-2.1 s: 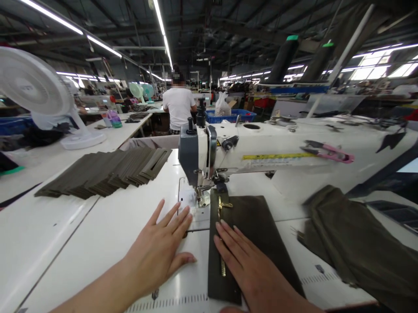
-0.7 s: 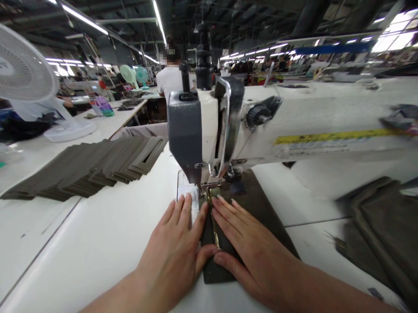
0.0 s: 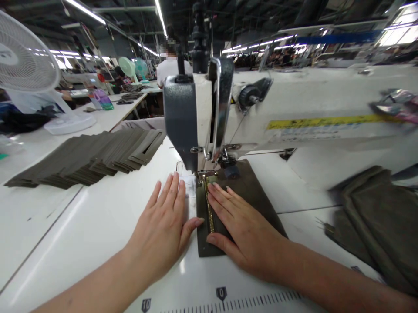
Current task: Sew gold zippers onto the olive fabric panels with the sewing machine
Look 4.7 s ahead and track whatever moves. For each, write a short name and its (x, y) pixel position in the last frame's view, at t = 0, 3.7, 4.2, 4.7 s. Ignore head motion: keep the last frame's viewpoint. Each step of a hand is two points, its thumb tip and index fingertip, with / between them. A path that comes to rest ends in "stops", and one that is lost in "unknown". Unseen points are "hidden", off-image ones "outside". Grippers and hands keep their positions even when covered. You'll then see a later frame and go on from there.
left hand: (202, 219)/(189, 186) (218, 218)/(206, 189) (217, 219)/(205, 189) (207, 213)/(199, 191)

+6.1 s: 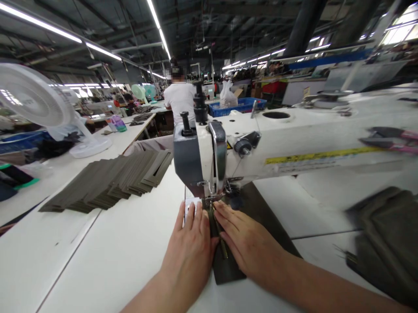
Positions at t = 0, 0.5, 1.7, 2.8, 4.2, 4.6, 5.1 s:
left hand: (216, 234)/(209, 211) (216, 235)/(212, 211) (215, 232)/(210, 212) (217, 239)/(210, 214) (215, 236)/(210, 215) (227, 295)/(226, 255) (218, 267)/(225, 259)
right hand: (227, 230)/(213, 213) (226, 231)/(212, 214) (239, 185)/(245, 204) (239, 185)/(240, 200) (224, 237)/(215, 216) (236, 275)/(224, 261) (236, 276)/(221, 256)

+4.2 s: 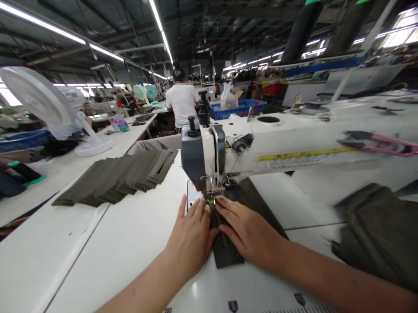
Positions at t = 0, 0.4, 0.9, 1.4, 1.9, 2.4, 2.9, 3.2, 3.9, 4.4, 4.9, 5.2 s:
olive fabric panel with gold zipper: (235, 217) (237, 221) (237, 221) (236, 216) (233, 209) (232, 198) (228, 198) (228, 199) (225, 197) stops
left hand: (215, 226)/(211, 208) (225, 273)/(225, 242) (217, 249)/(224, 245) (218, 251)/(226, 244) (215, 237)/(223, 232) (213, 216)/(217, 217) (205, 212)/(214, 210) (206, 219)/(213, 219) (208, 210)/(212, 210) (207, 207)/(210, 206) (208, 209)/(211, 207) (208, 209)/(210, 210)
right hand: (223, 227)/(215, 209) (234, 257)/(223, 247) (233, 257)/(221, 242) (234, 254)/(218, 245) (228, 237)/(216, 232) (221, 216)/(212, 216) (220, 215)/(213, 206) (224, 217)/(215, 212) (220, 206)/(214, 209) (219, 203)/(214, 208) (217, 207)/(212, 204) (218, 207)/(213, 207)

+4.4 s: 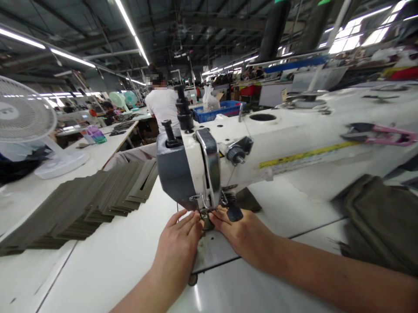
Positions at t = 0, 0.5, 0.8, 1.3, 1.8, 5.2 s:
olive fabric panel with gold zipper: (221, 209) (221, 209) (221, 210) (220, 208) (219, 207) (250, 245)
left hand: (203, 229)/(206, 225) (205, 230)/(207, 226) (205, 230)/(207, 229) (206, 229)/(206, 232) (206, 228)/(207, 229) (208, 249)/(214, 241)
right hand: (217, 221)/(211, 226) (215, 225)/(208, 222) (215, 225)/(210, 226) (214, 225)/(211, 223) (214, 222)/(210, 222) (242, 207)/(249, 210)

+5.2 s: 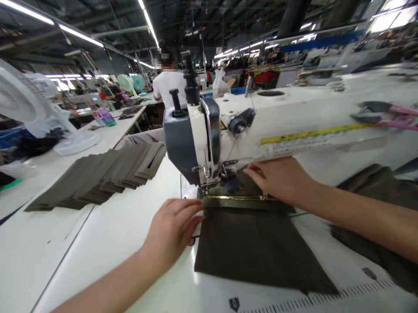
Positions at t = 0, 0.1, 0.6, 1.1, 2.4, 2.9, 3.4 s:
olive fabric panel with gold zipper: (243, 217) (239, 216) (243, 210) (244, 211) (242, 204) stops
left hand: (204, 217)/(211, 211) (200, 212)/(206, 207) (200, 201)/(202, 202) (203, 212)/(209, 206) (206, 204)/(207, 205) (203, 202)/(205, 205) (201, 201)/(204, 205)
right hand: (240, 186)/(246, 190) (235, 217)/(235, 218) (222, 238)/(219, 221) (216, 216)/(212, 202) (216, 206)/(211, 201) (215, 204)/(210, 198) (216, 204)/(208, 195)

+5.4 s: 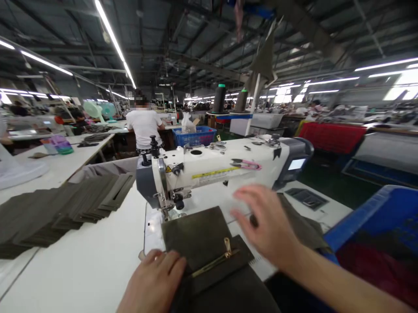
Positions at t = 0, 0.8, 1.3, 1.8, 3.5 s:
olive fabric panel with gold zipper: (210, 271) (218, 276) (222, 278) (217, 279) (206, 292)
pink thread snips: (246, 164) (233, 237) (232, 240) (225, 243) (232, 255)
left hand: (170, 274)/(186, 268) (213, 257)/(213, 248) (211, 249)/(212, 256) (206, 248)/(210, 247) unknown
right hand: (234, 211)/(232, 197) (238, 245)/(229, 234) (230, 249)/(230, 244) (225, 254)/(225, 248) (233, 275)/(223, 246)

